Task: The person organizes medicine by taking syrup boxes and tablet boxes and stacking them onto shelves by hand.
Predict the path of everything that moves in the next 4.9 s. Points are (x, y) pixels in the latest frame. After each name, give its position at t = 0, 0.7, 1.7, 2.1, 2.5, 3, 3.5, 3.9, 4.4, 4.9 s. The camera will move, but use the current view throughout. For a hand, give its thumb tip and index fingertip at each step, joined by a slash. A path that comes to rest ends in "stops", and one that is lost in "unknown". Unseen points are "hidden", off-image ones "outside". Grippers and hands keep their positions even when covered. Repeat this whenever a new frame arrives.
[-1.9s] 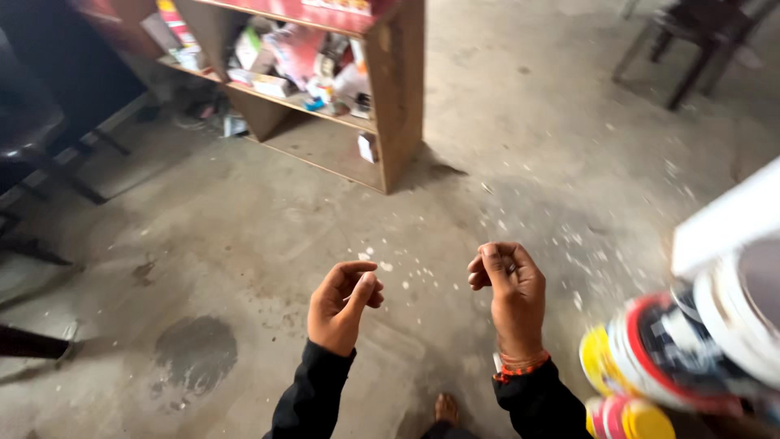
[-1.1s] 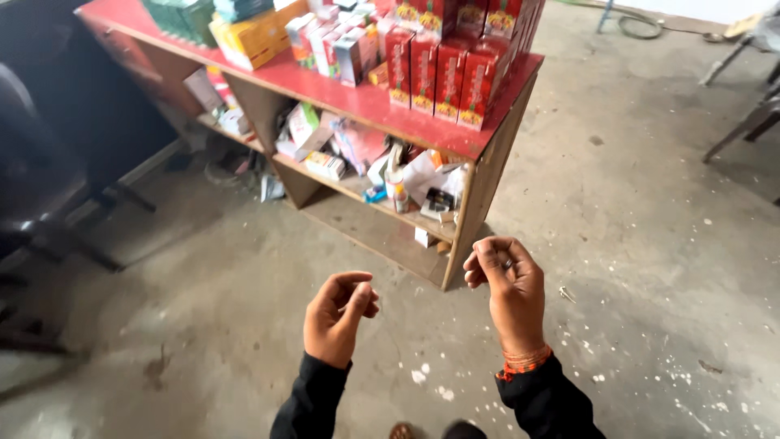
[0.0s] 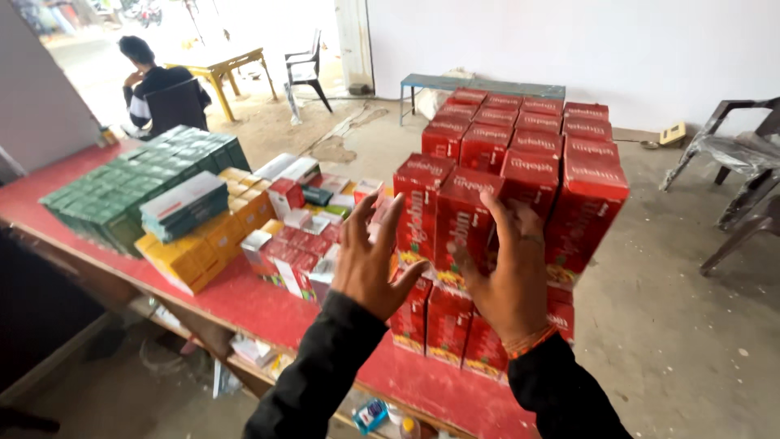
red Iglobin syrup box: (417, 207) (441, 189) outside hidden hidden hidden hidden hidden hidden hidden
red Iglobin syrup box: (467, 226) (477, 240) outside hidden hidden hidden hidden hidden hidden hidden
left hand: (423, 265)/(396, 195) (448, 217)/(440, 150) outside unknown
right hand: (452, 243)/(487, 192) (443, 258)/(493, 217) outside unknown

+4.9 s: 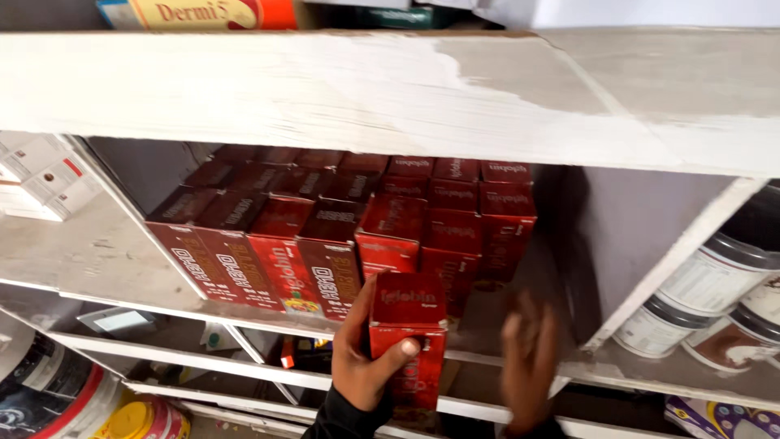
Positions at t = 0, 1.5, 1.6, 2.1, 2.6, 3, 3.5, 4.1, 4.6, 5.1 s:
left hand: (412, 340)/(383, 275) outside outside unknown
right hand: (510, 322)/(533, 299) outside outside unknown

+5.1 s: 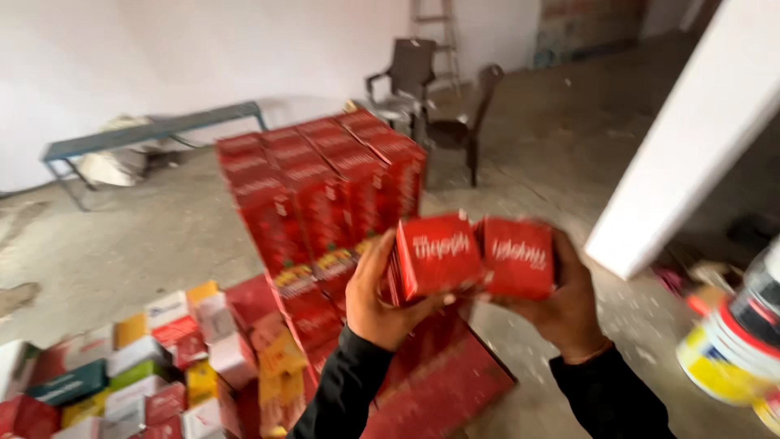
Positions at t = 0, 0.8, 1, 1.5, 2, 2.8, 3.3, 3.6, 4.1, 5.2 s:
red Iglobin syrup box: (435, 259) outside outside outside outside hidden hidden hidden hidden hidden
red Iglobin syrup box: (517, 260) outside outside outside hidden hidden hidden hidden hidden hidden
left hand: (446, 296)/(396, 226) outside outside outside outside unknown
right hand: (489, 298)/(522, 224) outside outside outside unknown

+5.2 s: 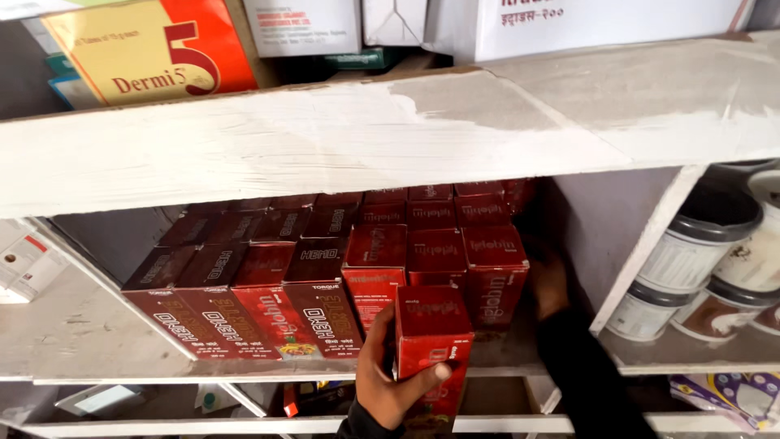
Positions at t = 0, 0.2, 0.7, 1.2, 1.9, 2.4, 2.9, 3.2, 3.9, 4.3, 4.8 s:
red Iglobin syrup box: (433, 351) (462, 342) (559, 326) (522, 221) hidden hidden hidden hidden hidden hidden hidden
left hand: (445, 364)/(405, 302) (484, 373)/(438, 301) (552, 357)/(526, 283) (444, 370)/(432, 343) outside/(240, 430) outside unknown
right hand: (511, 261)/(519, 243) (573, 338)/(566, 323) (548, 348)/(550, 320) (541, 248)/(518, 237) (396, 373)/(403, 357) outside outside unknown

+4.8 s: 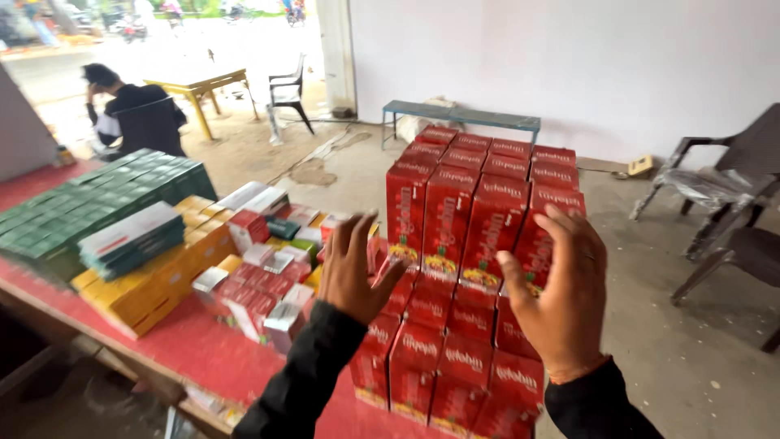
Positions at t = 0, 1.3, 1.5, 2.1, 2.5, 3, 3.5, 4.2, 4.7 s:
red Iglobin syrup box: (406, 212) (443, 238) (468, 358) hidden hidden hidden hidden hidden hidden
red Iglobin syrup box: (447, 222) (490, 250) (519, 412) hidden hidden hidden hidden hidden hidden
left hand: (405, 261)/(373, 215) (433, 287)/(433, 198) (474, 387)/(502, 304) unknown
right hand: (511, 252)/(546, 224) (453, 291)/(538, 230) (520, 410)/(634, 387) unknown

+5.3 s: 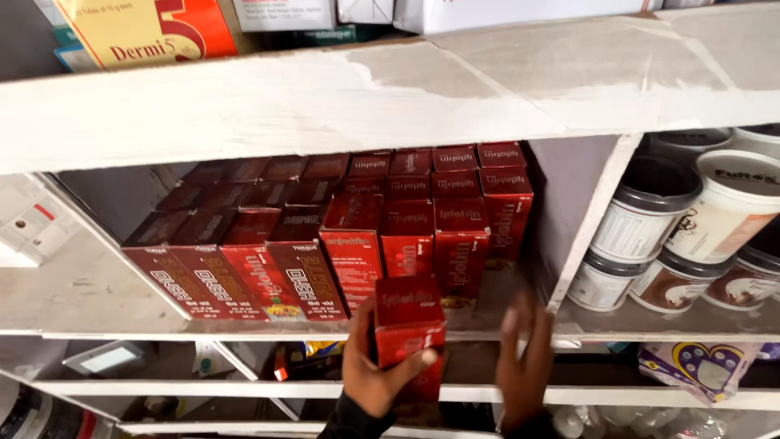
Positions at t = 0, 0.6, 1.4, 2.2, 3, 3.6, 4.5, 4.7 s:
red Iglobin syrup box: (409, 335) (507, 254) hidden hidden hidden hidden hidden hidden
left hand: (432, 352)/(390, 294) (467, 380)/(453, 318) outside unknown
right hand: (504, 325)/(528, 300) (507, 309)/(521, 278) outside outside unknown

